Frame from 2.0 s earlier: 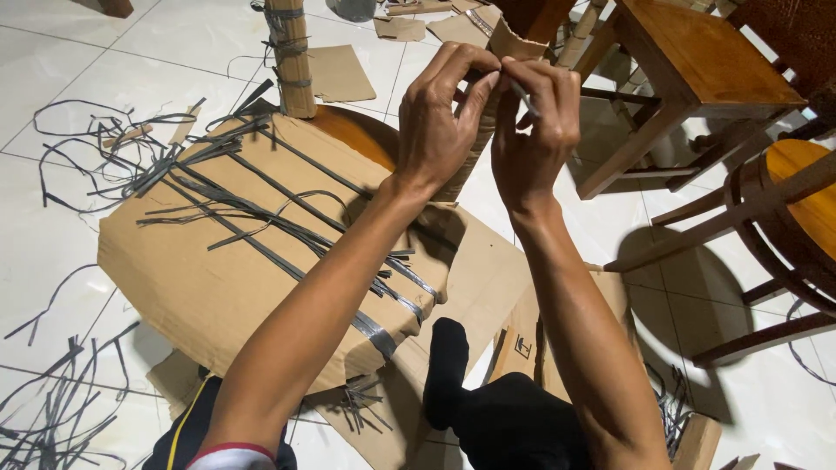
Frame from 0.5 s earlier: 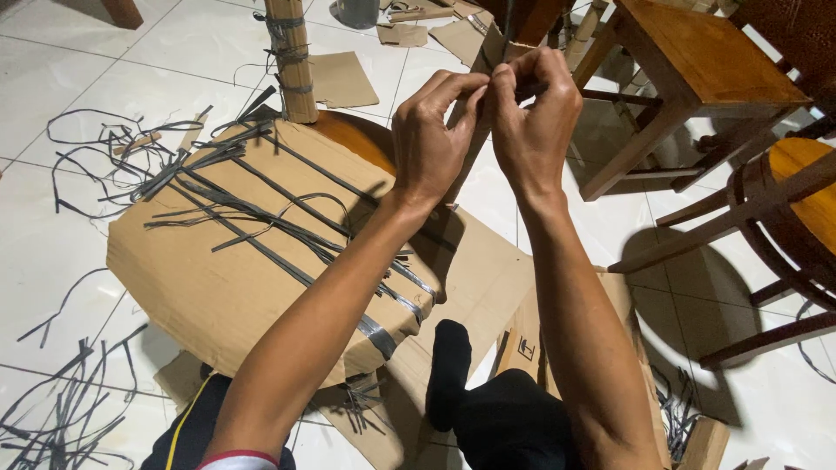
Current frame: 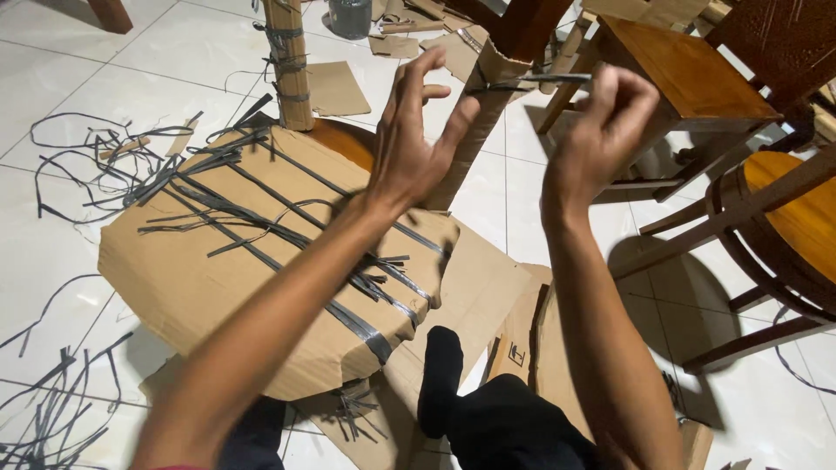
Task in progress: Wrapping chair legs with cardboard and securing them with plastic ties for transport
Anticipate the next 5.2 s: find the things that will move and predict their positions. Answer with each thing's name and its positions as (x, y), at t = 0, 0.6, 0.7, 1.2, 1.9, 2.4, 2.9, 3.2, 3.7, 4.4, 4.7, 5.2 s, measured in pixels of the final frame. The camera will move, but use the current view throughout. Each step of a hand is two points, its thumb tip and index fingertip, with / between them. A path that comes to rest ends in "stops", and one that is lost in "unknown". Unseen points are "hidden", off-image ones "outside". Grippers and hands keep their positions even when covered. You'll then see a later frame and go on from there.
left hand: (473, 107)/(441, 47) (507, 418)/(478, 276) (514, 436)/(491, 294) outside/(520, 319) (483, 434)/(516, 372) (502, 458)/(498, 440) outside (418, 409)/(422, 352) (361, 307)/(382, 272) outside outside outside
right hand: (607, 80)/(599, 77) (455, 255)/(434, 250) (489, 272)/(439, 260) (447, 246)/(435, 290) (406, 285)/(406, 326) (403, 270)/(405, 304) (370, 338)/(406, 361) (397, 415)/(371, 384) (371, 374)/(362, 336) outside outside outside

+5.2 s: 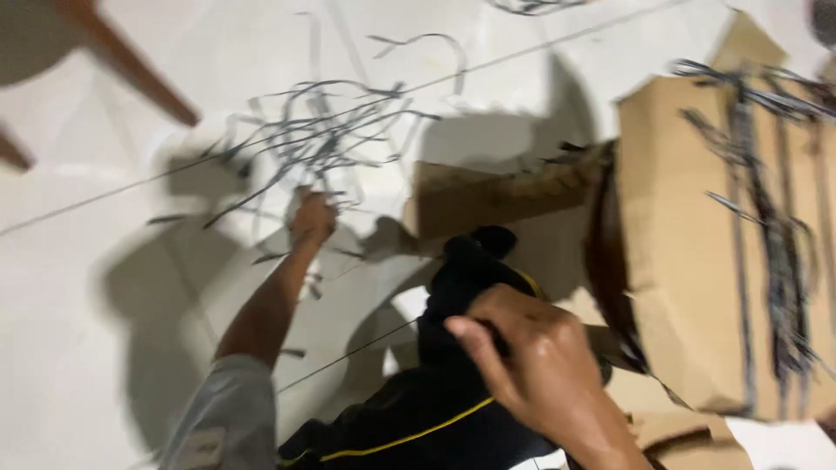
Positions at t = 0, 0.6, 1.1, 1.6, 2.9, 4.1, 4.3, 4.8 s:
black plastic tie: hidden (316, 213) (226, 216) (330, 221) outside outside outside outside
curved black plastic tie: hidden hidden hidden hidden outside (812, 213) (756, 198) (759, 211)
left hand: (327, 209)/(325, 199) (318, 219)/(318, 213) (237, 212)/(238, 213) (345, 213)/(350, 209) outside (806, 286)/outside (770, 253)/(783, 254) (784, 250)/(815, 241)
right hand: (458, 323)/(474, 327) (485, 359)/(498, 358) (724, 458)/(698, 439) outside outside outside outside outside

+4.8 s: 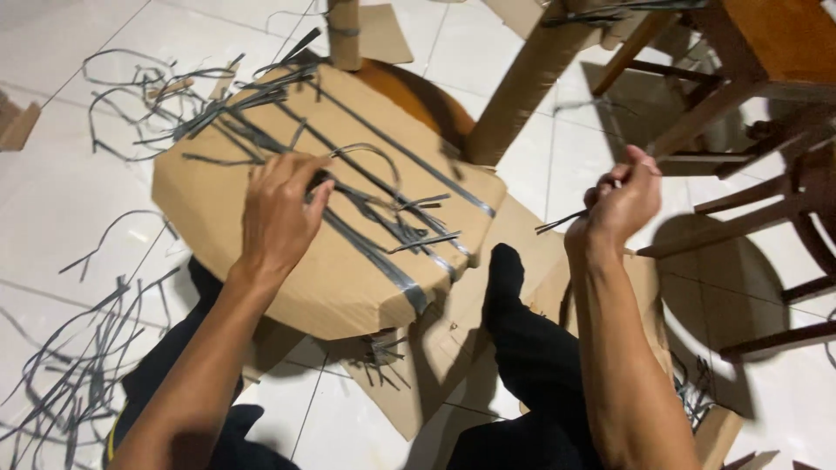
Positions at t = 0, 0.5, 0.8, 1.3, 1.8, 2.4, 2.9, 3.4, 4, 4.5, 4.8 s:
black plastic tie: (601, 196) (577, 73) (523, 43) (528, 82) (549, 98) (560, 86) (551, 81) (548, 75) (539, 86) (539, 88) (549, 85)
left hand: (330, 184)/(332, 166) (526, 27)/(530, 69) (528, 50)/(539, 56) (530, 66)/(531, 60) (544, 82)/(562, 75) (551, 85)/(556, 82) (554, 82)/(556, 86) (521, 64)/(542, 61) (527, 83)/(525, 81) (533, 64)/(524, 92) (548, 62)/(543, 79)
right hand: (640, 155)/(622, 148) (567, 78)/(558, 57) (575, 75)/(561, 62) (569, 82)/(567, 86) (565, 79)/(562, 83) (551, 83)/(561, 76) (553, 79)/(539, 68) (550, 74)/(537, 75) (540, 82)/(537, 78) (534, 77)/(540, 79) (546, 73)/(546, 77)

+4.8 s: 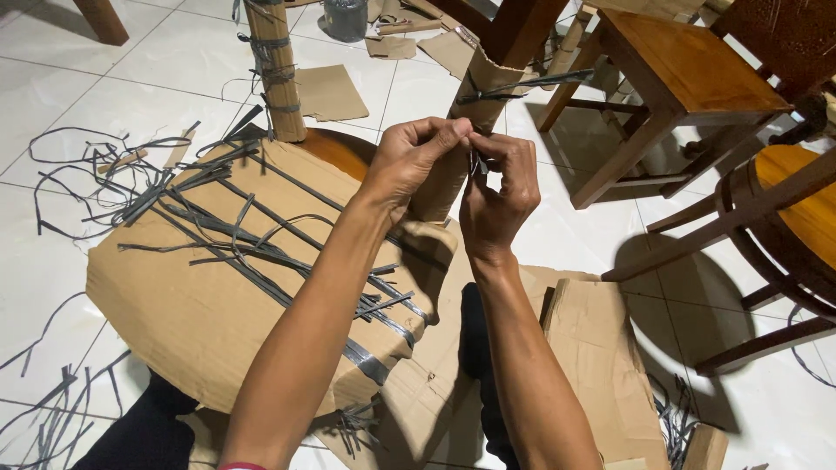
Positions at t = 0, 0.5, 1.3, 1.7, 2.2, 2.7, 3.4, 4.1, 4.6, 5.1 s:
black plastic tie: (473, 146) (465, 127) (471, 132) (481, 129) (478, 127) (496, 126) (490, 125) (479, 137) (476, 127) (480, 134)
left hand: (468, 127)/(469, 140) (417, 99)/(419, 105) (418, 97)/(422, 103) (422, 101)/(426, 105) (454, 125)/(459, 125) (488, 133)/(491, 115) (466, 137)/(468, 125) (472, 135)/(467, 126) (458, 123)/(441, 102) (468, 138)/(460, 138)
right hand: (468, 136)/(468, 141) (498, 139)/(488, 141) (484, 153)/(489, 140) (490, 140)/(490, 139) (481, 134)/(493, 125) (465, 139)/(470, 130) (484, 132)/(496, 117) (465, 140)/(478, 127) (479, 136)/(480, 129) (480, 138)/(478, 132)

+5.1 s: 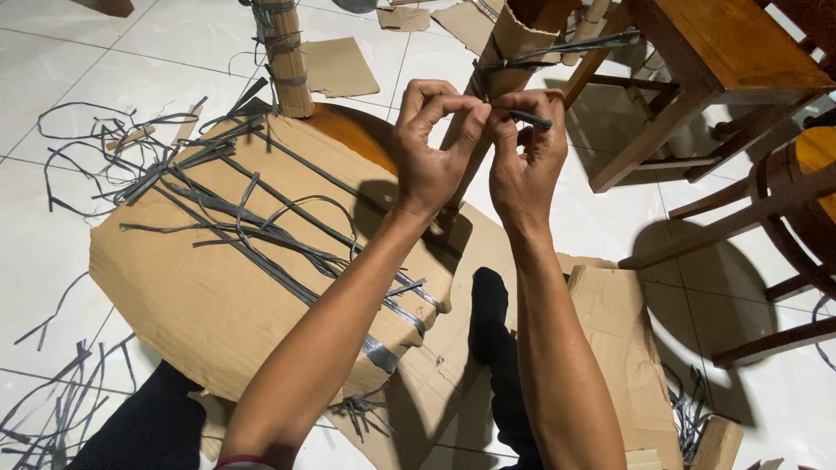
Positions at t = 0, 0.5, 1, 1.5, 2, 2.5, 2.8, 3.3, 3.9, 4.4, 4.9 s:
left hand: (486, 115)/(477, 116) (491, 120)/(482, 114) (489, 120)/(482, 112) (477, 117)/(474, 112) (465, 107)/(461, 103) (473, 118)/(470, 112) (470, 113)/(466, 107) (374, 191)/(375, 176) outside outside outside
right hand: (499, 115)/(497, 109) (503, 110)/(501, 113) (486, 100)/(499, 112) (503, 110)/(508, 108) (538, 98)/(528, 107) (537, 95)/(533, 112) (546, 97)/(539, 119) (436, 164)/(431, 160) outside outside outside

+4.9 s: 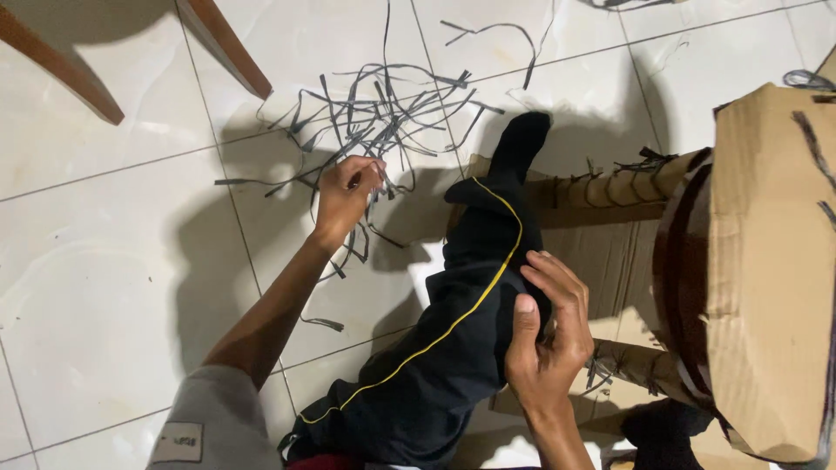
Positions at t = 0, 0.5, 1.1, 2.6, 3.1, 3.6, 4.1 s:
black plastic tie: (368, 183) (641, 292) outside outside outside outside outside
left hand: (374, 175)/(384, 171) (663, 264)/(678, 254) outside outside outside outside outside
right hand: (519, 294)/(522, 275) (612, 320)/(583, 299) outside outside outside outside outside

